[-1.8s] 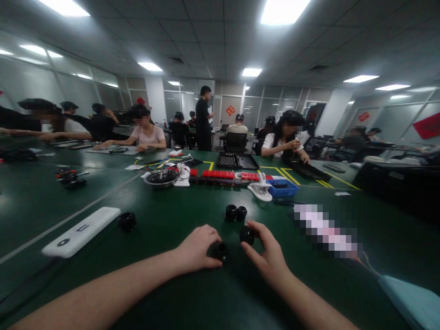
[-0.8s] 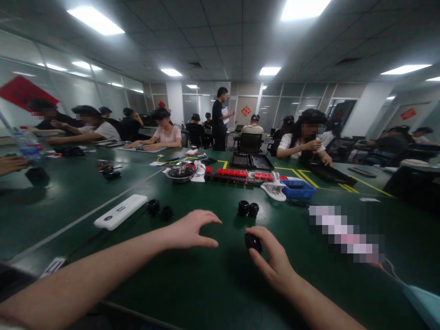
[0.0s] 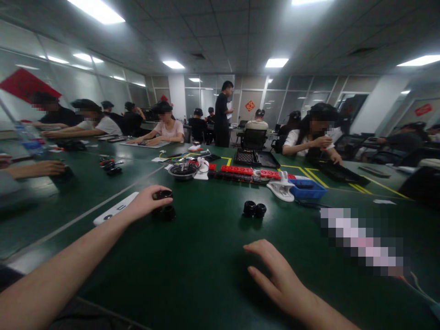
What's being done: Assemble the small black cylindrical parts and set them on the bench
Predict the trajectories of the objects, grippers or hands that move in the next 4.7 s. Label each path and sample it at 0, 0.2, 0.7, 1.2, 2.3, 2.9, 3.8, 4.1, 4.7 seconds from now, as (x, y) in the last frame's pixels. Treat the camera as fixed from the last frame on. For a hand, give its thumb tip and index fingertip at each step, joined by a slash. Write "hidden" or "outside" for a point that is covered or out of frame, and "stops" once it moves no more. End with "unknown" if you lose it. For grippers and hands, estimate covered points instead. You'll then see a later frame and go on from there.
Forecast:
black cylindrical ring: (164, 196) (165, 203) (166, 209) (164, 211) (157, 211) stops
black cylindrical lens assembly: (250, 209) (250, 209) (250, 209) (250, 209) (240, 218) (245, 264) stops
left hand: (143, 195)/(141, 189) (141, 206)/(141, 193) (140, 212)/(144, 201) (138, 214)/(143, 203) (214, 221)/(212, 207) (212, 275)/(218, 256) (212, 280)/(224, 255) (215, 284)/(224, 257) (215, 285)/(220, 258)
right hand: (225, 264)/(216, 248) (226, 259)/(217, 247) (227, 257)/(218, 250) (229, 257)/(220, 252) (235, 252)/(226, 243) (223, 271)/(215, 240) (222, 271)/(216, 238) (213, 276)/(212, 237) (216, 270)/(215, 240)

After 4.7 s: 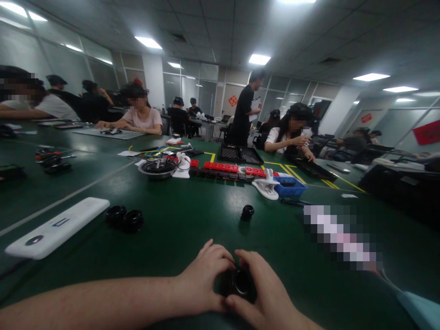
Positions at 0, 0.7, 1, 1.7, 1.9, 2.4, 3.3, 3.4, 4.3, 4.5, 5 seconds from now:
right hand: (206, 294)/(204, 256) (205, 289)/(194, 260) (211, 279)/(211, 245) (201, 305)/(201, 258) (207, 302)/(200, 268) (209, 307)/(206, 257) (207, 319)/(202, 253) (206, 317)/(203, 253) (207, 311)/(201, 264) (211, 305)/(201, 269) (212, 306)/(204, 269)

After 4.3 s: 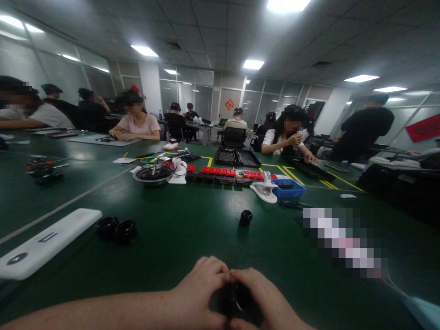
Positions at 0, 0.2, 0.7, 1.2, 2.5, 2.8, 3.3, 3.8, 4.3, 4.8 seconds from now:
left hand: outside/(209, 289) outside/(203, 292) outside/(207, 293) (202, 329)/(211, 286) (205, 329)/(210, 286) (202, 327)/(205, 289) (205, 327)/(205, 290) (204, 326)/(208, 284) (200, 321)/(213, 286) (201, 315)/(204, 281)
right hand: outside/(199, 277) (209, 325)/(198, 284) (210, 326)/(200, 284) (211, 320)/(207, 270) (207, 325)/(199, 274) (202, 324)/(198, 267) (205, 324)/(203, 254) (217, 317)/(205, 251) (217, 316)/(203, 255) (217, 312)/(205, 259)

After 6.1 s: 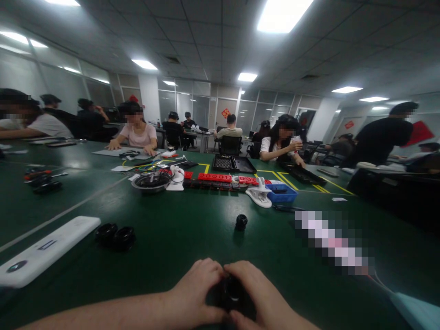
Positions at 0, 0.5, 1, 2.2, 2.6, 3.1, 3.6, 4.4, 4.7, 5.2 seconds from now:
left hand: (199, 320)/(201, 287) (199, 323)/(200, 288) (198, 321)/(200, 289) (198, 323)/(204, 284) (196, 319)/(200, 285) (198, 319)/(200, 284) (199, 321)/(196, 291) (199, 326)/(197, 291) (197, 326)/(194, 294) (198, 324)/(195, 295)
right hand: (205, 316)/(195, 275) (211, 309)/(200, 274) (209, 308)/(197, 276) (199, 324)/(195, 268) (208, 305)/(196, 276) (207, 304)/(197, 272) (209, 309)/(194, 276) (209, 312)/(199, 261) (211, 310)/(202, 261) (204, 313)/(199, 263)

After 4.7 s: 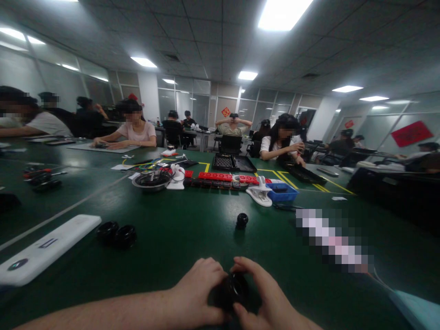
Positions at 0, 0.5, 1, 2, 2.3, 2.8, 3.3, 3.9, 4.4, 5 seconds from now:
left hand: (199, 323)/(196, 292) (201, 321)/(197, 293) (201, 321)/(204, 288) (203, 323)/(207, 281) (200, 321)/(198, 289) (199, 323)/(199, 290) stops
right hand: (213, 307)/(204, 259) (206, 311)/(201, 261) (204, 317)/(197, 270) (206, 320)/(199, 257) (205, 313)/(201, 258) (204, 313)/(198, 258) (204, 319)/(198, 259) (200, 322)/(200, 257) (200, 325)/(199, 255) (211, 312)/(202, 255)

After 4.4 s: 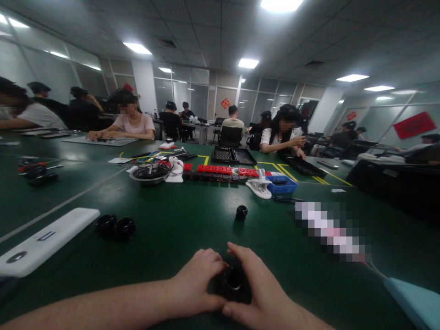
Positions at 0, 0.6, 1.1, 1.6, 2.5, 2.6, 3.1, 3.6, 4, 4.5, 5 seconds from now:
left hand: (201, 308)/(200, 278) (198, 307)/(201, 277) (201, 308)/(201, 279) (200, 309)/(206, 272) (200, 308)/(202, 276) (198, 304)/(199, 277) (200, 301)/(199, 275) (201, 304)/(199, 276) (201, 304)/(199, 273) (198, 300)/(190, 245) (195, 297)/(188, 249)
right hand: (199, 311)/(199, 246) (210, 300)/(201, 246) (210, 303)/(201, 248) (210, 303)/(198, 250) (199, 298)/(200, 249) (205, 294)/(193, 259) (204, 290)/(197, 256) (200, 293)/(202, 243) (205, 296)/(196, 250) (202, 293)/(192, 266) (202, 292)/(193, 263)

